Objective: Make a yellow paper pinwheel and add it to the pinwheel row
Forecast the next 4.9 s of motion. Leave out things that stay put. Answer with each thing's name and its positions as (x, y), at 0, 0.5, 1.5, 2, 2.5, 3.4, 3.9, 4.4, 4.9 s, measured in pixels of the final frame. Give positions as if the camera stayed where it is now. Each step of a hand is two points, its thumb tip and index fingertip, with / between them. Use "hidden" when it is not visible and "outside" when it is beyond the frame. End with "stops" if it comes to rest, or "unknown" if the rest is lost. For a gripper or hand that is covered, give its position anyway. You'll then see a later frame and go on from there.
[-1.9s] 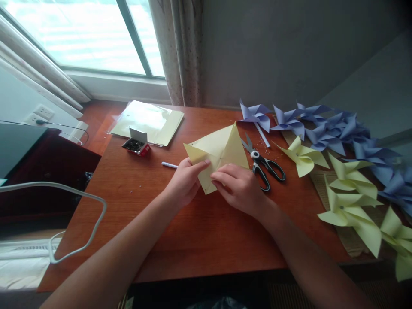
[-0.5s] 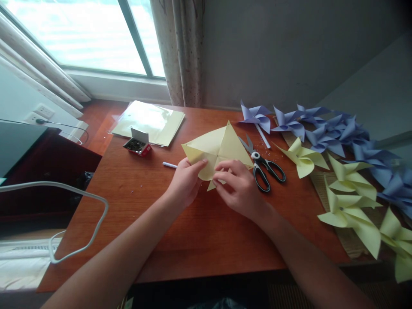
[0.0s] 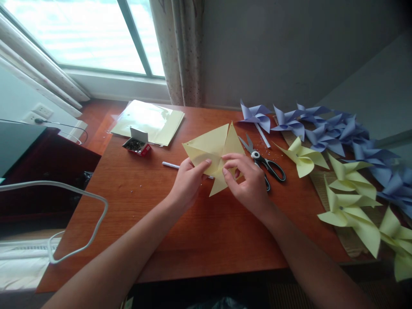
left hand: (217, 158)/(216, 154) (232, 171)/(226, 156) (219, 160)/(215, 154) (215, 157)/(210, 156) (211, 156)/(208, 153) (219, 161)/(218, 155) (220, 160)/(220, 155) (220, 160)/(222, 156) (219, 163)/(217, 153)
right hand: (226, 170)/(224, 172) (231, 165)/(229, 167) (224, 176)/(225, 170) (212, 181)/(208, 181) (215, 181)/(212, 184) (223, 169)/(223, 171) (226, 168)/(225, 172) (228, 166)/(228, 172) (235, 162)/(233, 163)

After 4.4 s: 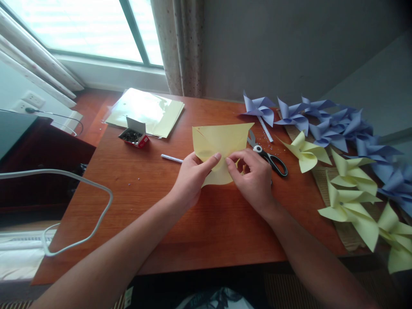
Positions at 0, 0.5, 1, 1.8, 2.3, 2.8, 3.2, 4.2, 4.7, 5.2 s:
yellow paper pinwheel: (221, 150) (218, 151) (216, 152) (218, 152) (218, 152) (222, 154) (224, 155) (213, 154) stops
left hand: (223, 153)/(224, 149) (222, 155)/(219, 146) (218, 151)/(216, 143) (226, 163)/(222, 154) (230, 163)/(225, 151) (226, 158)/(220, 149) (227, 161)/(222, 151) stops
right hand: (231, 160)/(230, 165) (238, 155)/(236, 156) (235, 174)/(231, 173) (226, 165)/(233, 174) (228, 163)/(235, 172) (249, 142)/(253, 137) (253, 141)/(256, 140) (232, 162)/(223, 162) stops

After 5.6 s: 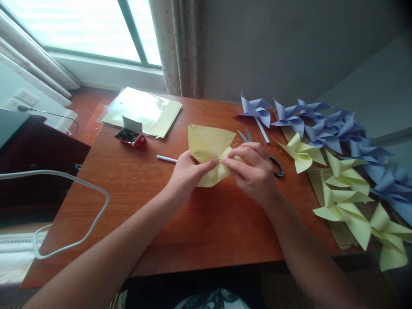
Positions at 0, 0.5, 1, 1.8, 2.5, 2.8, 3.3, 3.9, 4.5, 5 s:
yellow paper pinwheel: (212, 153) (216, 152) (228, 166) (219, 160) (219, 159) (219, 158) (218, 158) (220, 159) (220, 158) (224, 158)
left hand: (222, 161)/(219, 150) (224, 165)/(219, 157) (223, 174)/(221, 180) (225, 167)/(221, 161) (226, 166)/(223, 159) (227, 164)/(224, 157) (226, 164)/(222, 158) (226, 166)/(222, 160) (224, 161)/(218, 155) (222, 160)/(221, 154)
right hand: (231, 163)/(221, 163) (229, 166)/(221, 161) (235, 162)/(237, 138) (228, 163)/(226, 163) (228, 161)/(226, 163) (228, 161)/(225, 163) (229, 161)/(224, 163) (231, 160)/(225, 162) (250, 151)/(242, 158) (227, 167)/(229, 162)

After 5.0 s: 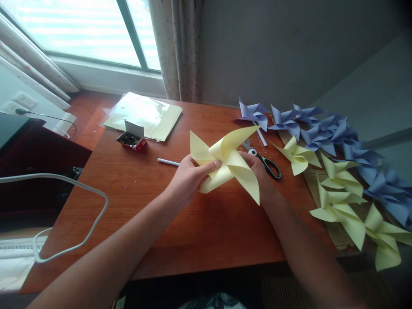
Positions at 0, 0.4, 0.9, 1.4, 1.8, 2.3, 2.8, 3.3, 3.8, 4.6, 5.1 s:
yellow paper pinwheel: (224, 161) (227, 164) (232, 169) (224, 162) (212, 155) (215, 157) (217, 158) (217, 157) (217, 157) (217, 160) (227, 164)
left hand: (222, 163)/(221, 158) (227, 166)/(227, 160) (229, 171)/(233, 165) (223, 163)/(223, 156) (217, 158)/(210, 153) (223, 163)/(216, 161) (223, 164)/(218, 163) (225, 164)/(220, 162) (223, 165)/(217, 162) (223, 165)/(217, 158) (227, 168)/(229, 158)

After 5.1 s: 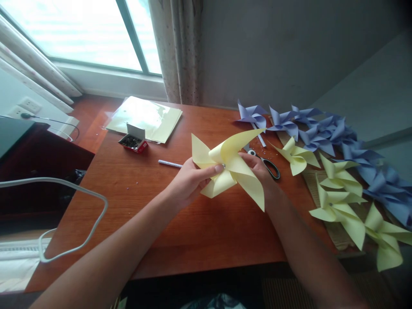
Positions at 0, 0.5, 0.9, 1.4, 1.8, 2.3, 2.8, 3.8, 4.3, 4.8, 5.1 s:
yellow paper pinwheel: (225, 164) (227, 166) (226, 165) (216, 163) (196, 154) (186, 153) (191, 155) stops
lavender rolled paper stick: (171, 163) (171, 163) (171, 163) (171, 163) (193, 162) (228, 159) (229, 166) (230, 168) (231, 171) (236, 170) (236, 167)
left hand: (226, 168)/(227, 159) (227, 168)/(229, 161) (226, 169)/(227, 162) (217, 167)/(222, 160) (196, 162)/(196, 158) (192, 156)/(190, 155) (199, 157)/(196, 158) (198, 162)/(189, 158) (195, 164)/(189, 159) (199, 160)/(196, 159) (199, 161)/(196, 159)
right hand: (239, 156)/(226, 166) (229, 167)/(223, 170) (225, 168)/(223, 172) (220, 160)/(214, 164) unknown

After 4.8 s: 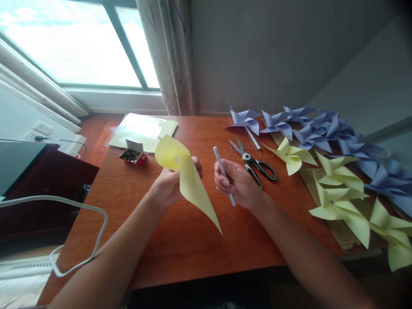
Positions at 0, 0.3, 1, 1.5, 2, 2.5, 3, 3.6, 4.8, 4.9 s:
yellow paper pinwheel: (183, 167) (183, 166) (169, 159) (166, 156) (171, 159) (173, 160) (173, 160) (174, 169) (182, 172) (183, 172)
lavender rolled paper stick: (224, 176) (224, 173) (218, 166) (221, 151) (216, 163) (222, 163) (226, 167) (216, 183) (219, 190) (220, 190)
left hand: (188, 169)/(187, 168) (188, 171)/(187, 169) (178, 160)/(175, 161) (173, 158)/(172, 158) (180, 159)/(177, 162) (181, 159)/(179, 165) (177, 158)/(179, 164) (180, 165)/(178, 165) (187, 167)/(184, 166) (186, 166)/(185, 167)
right hand: (222, 160)/(217, 172) (223, 158)/(217, 168) (227, 160)/(225, 161) (229, 174)/(221, 148) (215, 173)/(212, 161) (224, 160)/(216, 166) (222, 160)/(221, 169) (213, 172)/(205, 179) (212, 182)/(207, 193) (212, 182)/(207, 192)

